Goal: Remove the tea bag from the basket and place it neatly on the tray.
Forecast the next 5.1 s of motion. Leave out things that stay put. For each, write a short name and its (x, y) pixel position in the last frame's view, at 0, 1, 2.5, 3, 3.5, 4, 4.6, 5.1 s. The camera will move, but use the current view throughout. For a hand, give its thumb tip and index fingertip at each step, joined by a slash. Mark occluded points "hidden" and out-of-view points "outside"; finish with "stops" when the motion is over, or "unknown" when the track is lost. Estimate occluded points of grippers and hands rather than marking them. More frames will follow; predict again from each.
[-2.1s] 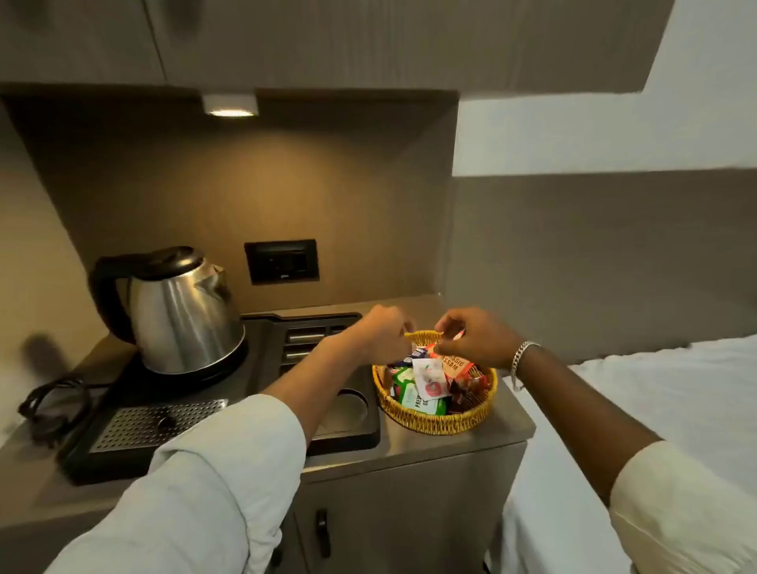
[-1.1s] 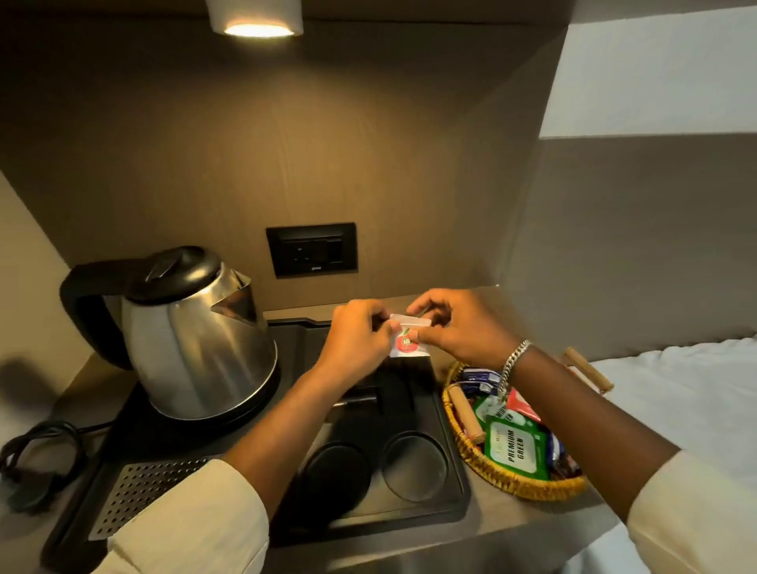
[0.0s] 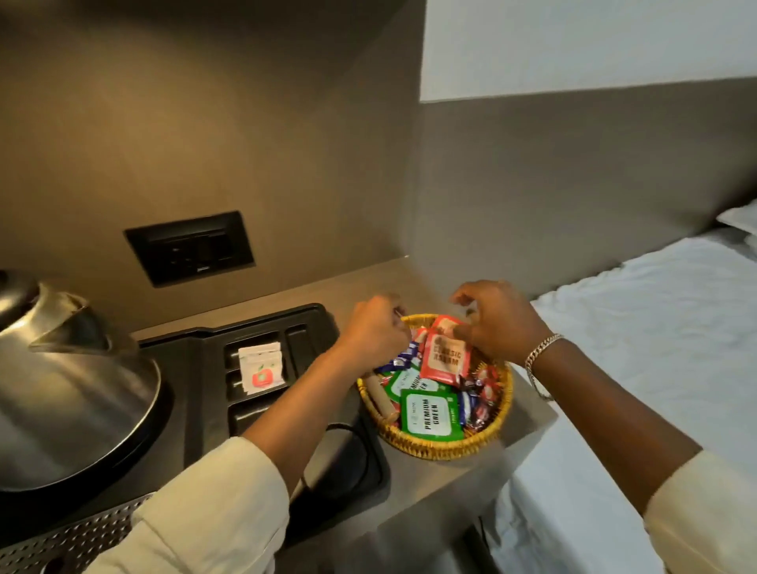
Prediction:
orange Classic Assam tea bags: (446, 352) (391, 293) hidden (250, 333) stops
blue sachet: (394, 365) (394, 365) (394, 365) (397, 363) (399, 361) (402, 359) (334, 320) (259, 421)
blue sachet: (405, 354) (405, 354) (405, 354) (405, 348) (406, 341) (407, 335) (386, 312) (268, 384)
left hand: (410, 331)/(412, 317) (382, 286)/(378, 282) (275, 311)/(275, 310) (409, 348)/(421, 341) (390, 351)/(387, 350) (388, 371)/(388, 355) (322, 327)/(334, 315) (249, 361)/(247, 365)
right hand: (450, 331)/(454, 306) (401, 307)/(401, 289) (343, 310)/(348, 303) (465, 378)/(466, 367) (413, 354)/(397, 345) (417, 327)/(406, 330) (395, 320)/(388, 307) (279, 373)/(283, 376)

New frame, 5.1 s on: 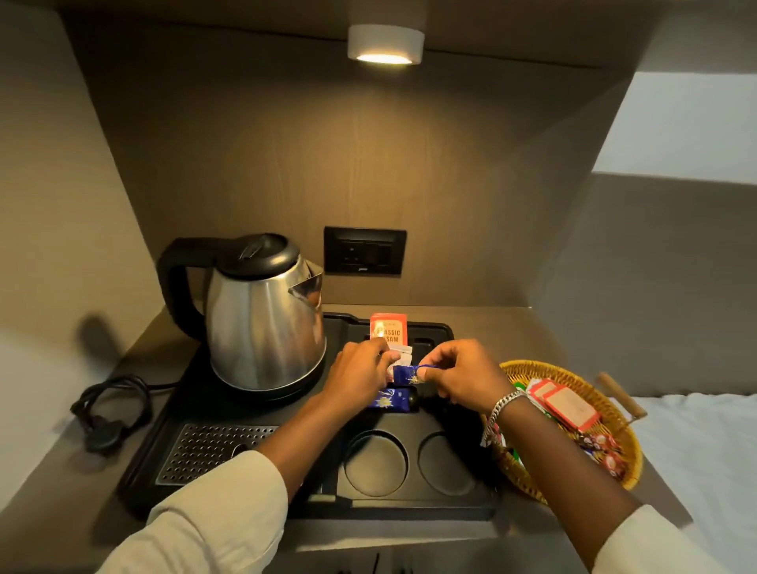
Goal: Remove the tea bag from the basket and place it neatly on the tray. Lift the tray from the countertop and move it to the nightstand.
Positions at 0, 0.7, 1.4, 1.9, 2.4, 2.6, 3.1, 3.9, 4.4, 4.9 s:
blue sachet: (409, 375) (388, 395) stops
red coffee stick sachet: hidden hidden (578, 433) (602, 432) (485, 336) (464, 340) (424, 349) (407, 361) stops
red coffee stick sachet: hidden hidden hidden hidden (606, 458) (614, 451) (579, 390) (423, 357) (424, 371) (424, 371)
left hand: (393, 352)/(387, 356) (402, 338)/(406, 347) (557, 430)/(554, 413) (593, 431)/(583, 428) (494, 333)/(484, 353) (447, 345)/(443, 350) (454, 383)/(443, 352) (317, 377)/(331, 371) (169, 387)/(178, 373) (183, 402)/(185, 379)
right hand: (418, 370)/(421, 373) (433, 364)/(435, 359) (600, 455)/(600, 440) (601, 442)/(600, 430) (582, 478)/(590, 446) (586, 471)/(611, 467) (570, 382)/(566, 378) (427, 363)/(428, 361) (421, 406)/(454, 383) (444, 373)/(465, 386)

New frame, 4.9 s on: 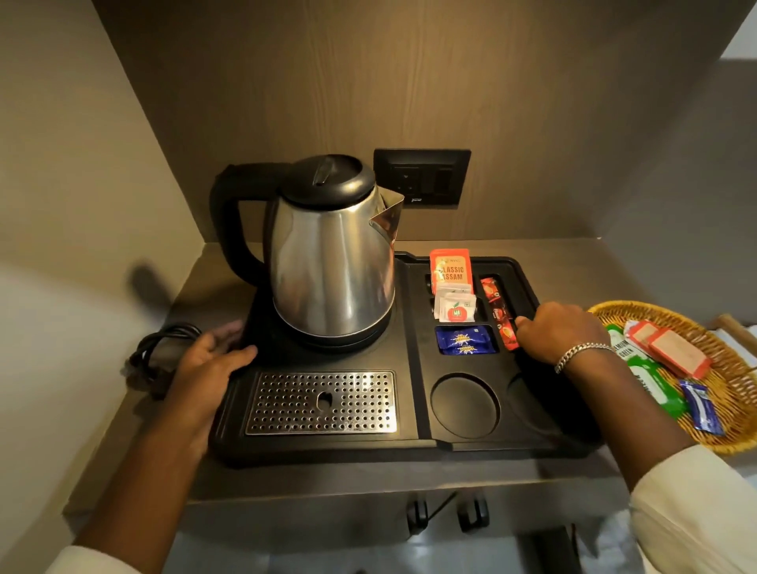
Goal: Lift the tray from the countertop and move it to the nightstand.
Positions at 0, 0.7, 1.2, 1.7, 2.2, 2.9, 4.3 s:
white sachets with red apple logo: (455, 307) (461, 314) (584, 418) outside hidden hidden hidden
orange Classic Assam tea bags: (451, 271) (453, 271) (562, 338) outside hidden hidden hidden
blue sachet: (465, 348) (480, 365) (634, 525) outside hidden hidden hidden
blue sachet: (464, 337) (478, 352) (632, 508) outside hidden hidden hidden
red coffee stick sachet: (498, 315) (528, 327) outside hidden hidden hidden hidden
red coffee stick sachet: (503, 311) (526, 316) (745, 464) hidden hidden hidden hidden
black serving tray: (400, 357) (397, 392) outside outside hidden hidden hidden
steel electric kettle: (332, 252) (279, 247) (264, 314) outside hidden hidden hidden
left hand: (249, 349)/(248, 326) (216, 386)/(218, 393) outside unknown
right hand: (519, 314)/(541, 328) (548, 309)/(564, 331) (742, 425)/(686, 440) outside unknown

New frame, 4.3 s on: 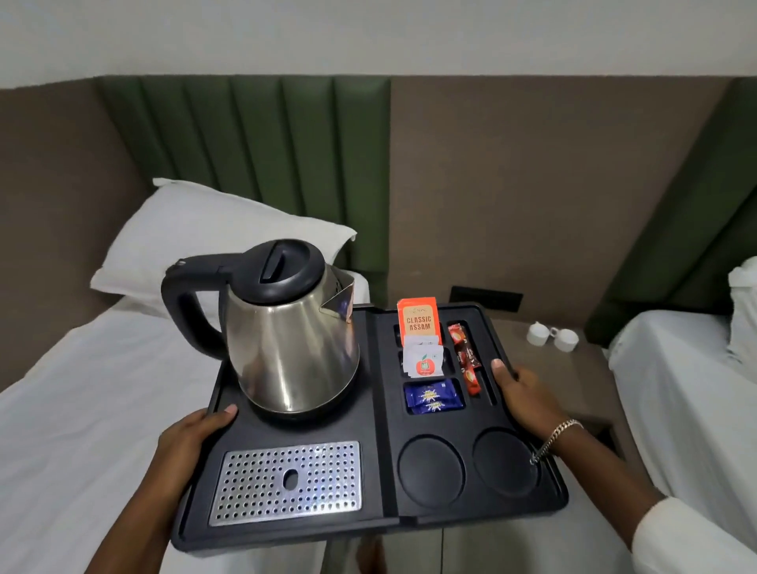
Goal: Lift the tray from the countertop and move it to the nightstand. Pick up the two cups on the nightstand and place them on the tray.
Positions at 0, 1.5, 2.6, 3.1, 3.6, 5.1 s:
white sachets with red apple logo: (422, 359) (471, 311) (493, 337) stops
orange Classic Assam tea bags: (419, 321) (471, 296) (494, 323) stops
blue sachet: (434, 405) (472, 329) (493, 353) stops
blue sachet: (432, 393) (472, 326) (493, 350) stops
red coffee stick sachet: (464, 360) (490, 313) (510, 340) stops
red coffee stick sachet: (468, 356) (491, 312) (512, 337) stops
black serving tray: (373, 420) (443, 330) (467, 348) stops
steel electric kettle: (290, 331) (414, 294) (443, 319) stops
white cup: (538, 335) (538, 335) (538, 335) (538, 335) (540, 334) (487, 369)
white cup: (565, 340) (565, 340) (565, 340) (565, 340) (564, 339) (516, 368)
left hand: (237, 409)/(238, 414) (392, 316)/(398, 316) (417, 333)/(411, 338) (484, 350)/(483, 354) (545, 344)/(541, 321) (501, 376)/(489, 354)
right hand: (494, 356)/(488, 374) (505, 320)/(505, 328) (525, 346)/(527, 354) (553, 333)/(555, 333) (553, 344)/(570, 332) (502, 369)/(524, 364)

